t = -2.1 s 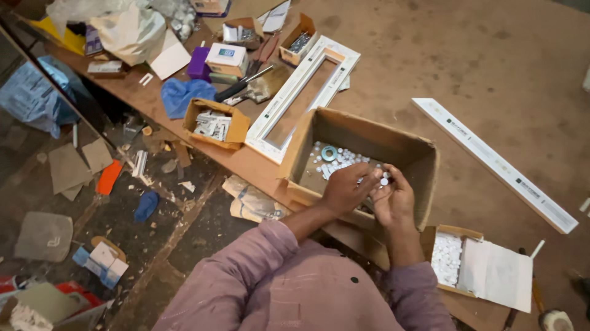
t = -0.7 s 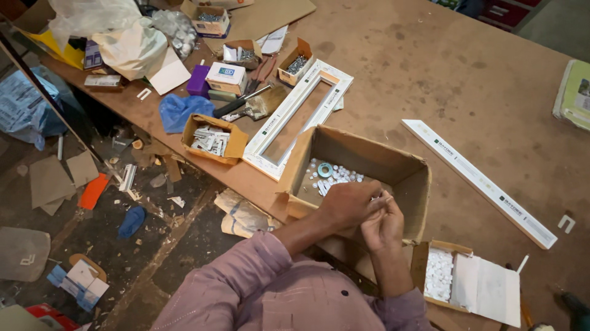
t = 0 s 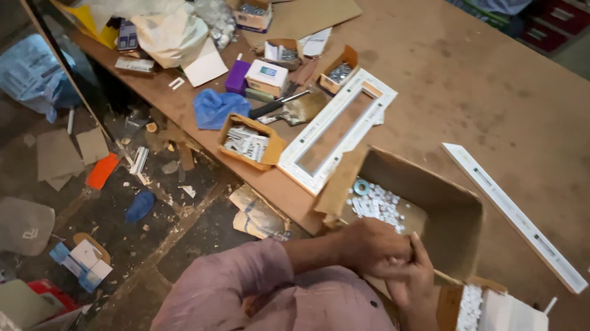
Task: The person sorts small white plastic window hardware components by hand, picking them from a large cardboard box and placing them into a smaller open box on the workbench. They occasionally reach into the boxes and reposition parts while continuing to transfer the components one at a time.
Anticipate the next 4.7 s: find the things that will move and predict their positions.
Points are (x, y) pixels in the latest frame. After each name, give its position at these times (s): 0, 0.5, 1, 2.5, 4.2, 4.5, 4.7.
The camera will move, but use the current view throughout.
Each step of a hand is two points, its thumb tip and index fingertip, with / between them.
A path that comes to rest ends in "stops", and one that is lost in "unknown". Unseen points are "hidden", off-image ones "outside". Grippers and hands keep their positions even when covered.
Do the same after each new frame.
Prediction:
first handful of small white plastic caps: hidden hidden hidden (254, 204) (246, 201) (246, 200) (259, 233)
left hand: (411, 273)/(398, 260) (337, 281)/(343, 265) (277, 274)/(289, 266) (140, 20)/(137, 9) (127, 31)/(125, 21) unknown
right hand: (412, 237)/(404, 243) (358, 244)/(347, 244) (325, 253)/(314, 247) (276, 197)/(258, 202) (267, 198)/(257, 197) (266, 198)/(256, 196) (277, 228)/(270, 227)

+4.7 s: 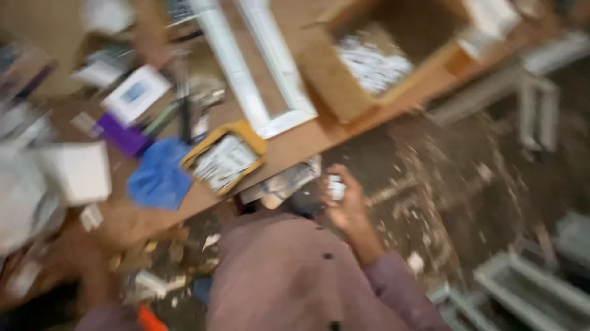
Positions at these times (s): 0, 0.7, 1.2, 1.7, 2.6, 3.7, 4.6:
first handful of small white plastic caps: (336, 188) (397, 192) (391, 203) (380, 171) (429, 68) (406, 40) (410, 23)
left hand: (81, 216)/(63, 214) (301, 217)/(301, 211) (390, 210)/(391, 192) (385, 167)/(394, 156) (349, 49)/(365, 47) (348, 48)/(354, 39) (355, 49)/(357, 39)
right hand: (339, 169)/(334, 174) (397, 176)/(394, 185) (393, 182)/(385, 198) (387, 151)/(374, 164) (431, 40)/(418, 48) (399, 24)/(393, 27) (409, 3)/(403, 17)

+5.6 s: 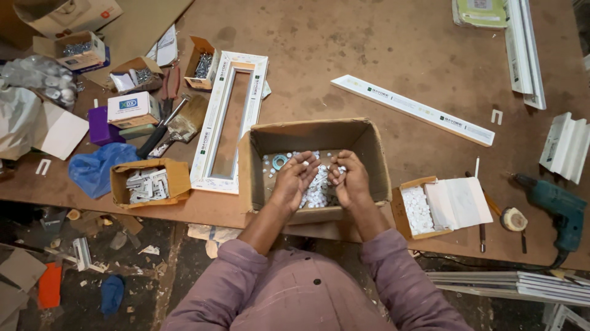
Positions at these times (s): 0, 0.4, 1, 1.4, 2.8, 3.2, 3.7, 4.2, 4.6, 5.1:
first handful of small white plastic caps: (339, 171) (335, 169) (335, 169) (331, 166) (303, 174) (305, 174) (303, 176) (381, 191) (447, 203) (446, 192)
left hand: (304, 165)/(309, 155) (303, 165)/(309, 156) (302, 166)/(308, 155) (302, 166)/(308, 156) (304, 160)/(309, 158) (305, 167)/(310, 159) (301, 159)/(310, 157) (371, 194)/(374, 179) (318, 198)/(318, 185) (271, 212)/(271, 203)
right hand: (340, 159)/(342, 155) (340, 152)/(335, 155) (336, 157)/(332, 155) (330, 158)/(330, 157) (324, 165)/(329, 161) (344, 158)/(347, 155) (311, 164)/(310, 149) (372, 176)/(353, 169) (434, 196)/(435, 199) (431, 192)/(435, 186)

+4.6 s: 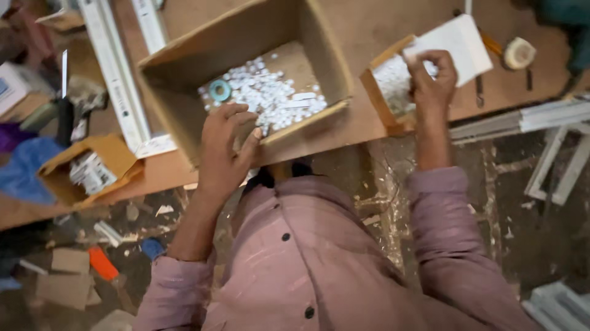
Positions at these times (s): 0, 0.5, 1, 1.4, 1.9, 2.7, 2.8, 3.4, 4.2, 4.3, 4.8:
first handful of small white plastic caps: (430, 68) (426, 56) hidden hidden hidden hidden hidden hidden hidden hidden hidden
left hand: (261, 132)/(254, 116) (215, 166)/(210, 158) (186, 189)/(177, 184) (167, 205)/(158, 201) (168, 211)/(159, 204) (172, 222)/(164, 215) (172, 220)/(164, 214) (200, 187)/(194, 180) (217, 69)/(234, 59) (223, 68)/(244, 61) (229, 86)/(229, 73)
right hand: (413, 64)/(415, 67) (407, 62)/(412, 51) (244, 91)/(243, 79) (244, 89)/(232, 79) (254, 89)/(239, 87) (256, 93)/(240, 90) (254, 91)/(244, 88) (256, 73)/(252, 70) (248, 71)/(268, 81) (241, 81)/(264, 85) (278, 48)/(278, 40)

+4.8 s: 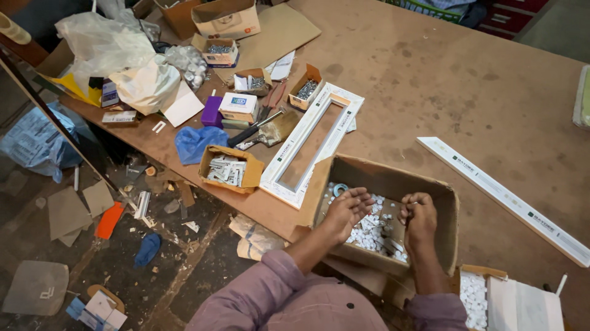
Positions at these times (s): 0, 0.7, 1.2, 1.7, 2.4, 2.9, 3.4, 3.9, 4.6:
left hand: (359, 197)/(364, 191) (368, 197)/(368, 206) (364, 195)/(373, 198) (356, 190)/(348, 205) (345, 204)/(335, 215) (352, 203)/(340, 216) stops
right hand: (409, 204)/(413, 200) (395, 207)/(395, 201) (387, 200)/(388, 191) (410, 195)/(410, 194) (370, 204)/(369, 198) (375, 214)/(375, 207) (370, 210)/(368, 204) (376, 216)/(367, 206) (377, 218)/(371, 211)

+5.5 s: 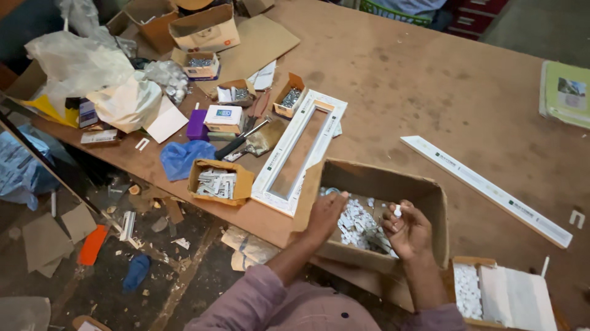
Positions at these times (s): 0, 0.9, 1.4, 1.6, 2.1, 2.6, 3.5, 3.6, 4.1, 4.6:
left hand: (345, 195)/(343, 209) (356, 197)/(369, 201) (357, 199)/(368, 202) (356, 199)/(368, 202) (356, 200)/(365, 201) (357, 199)/(369, 203) (365, 208)/(371, 203) (364, 205)/(371, 203) (361, 201)/(371, 203) (342, 187)/(351, 198)
right hand: (408, 208)/(405, 206) (391, 207)/(390, 208) (398, 212)/(398, 206) (395, 208)/(393, 204) (374, 209)/(365, 199) (394, 203)/(384, 212) (397, 206)/(395, 203) (396, 205)/(390, 198) (385, 208)/(377, 193) (431, 215)/(409, 204)

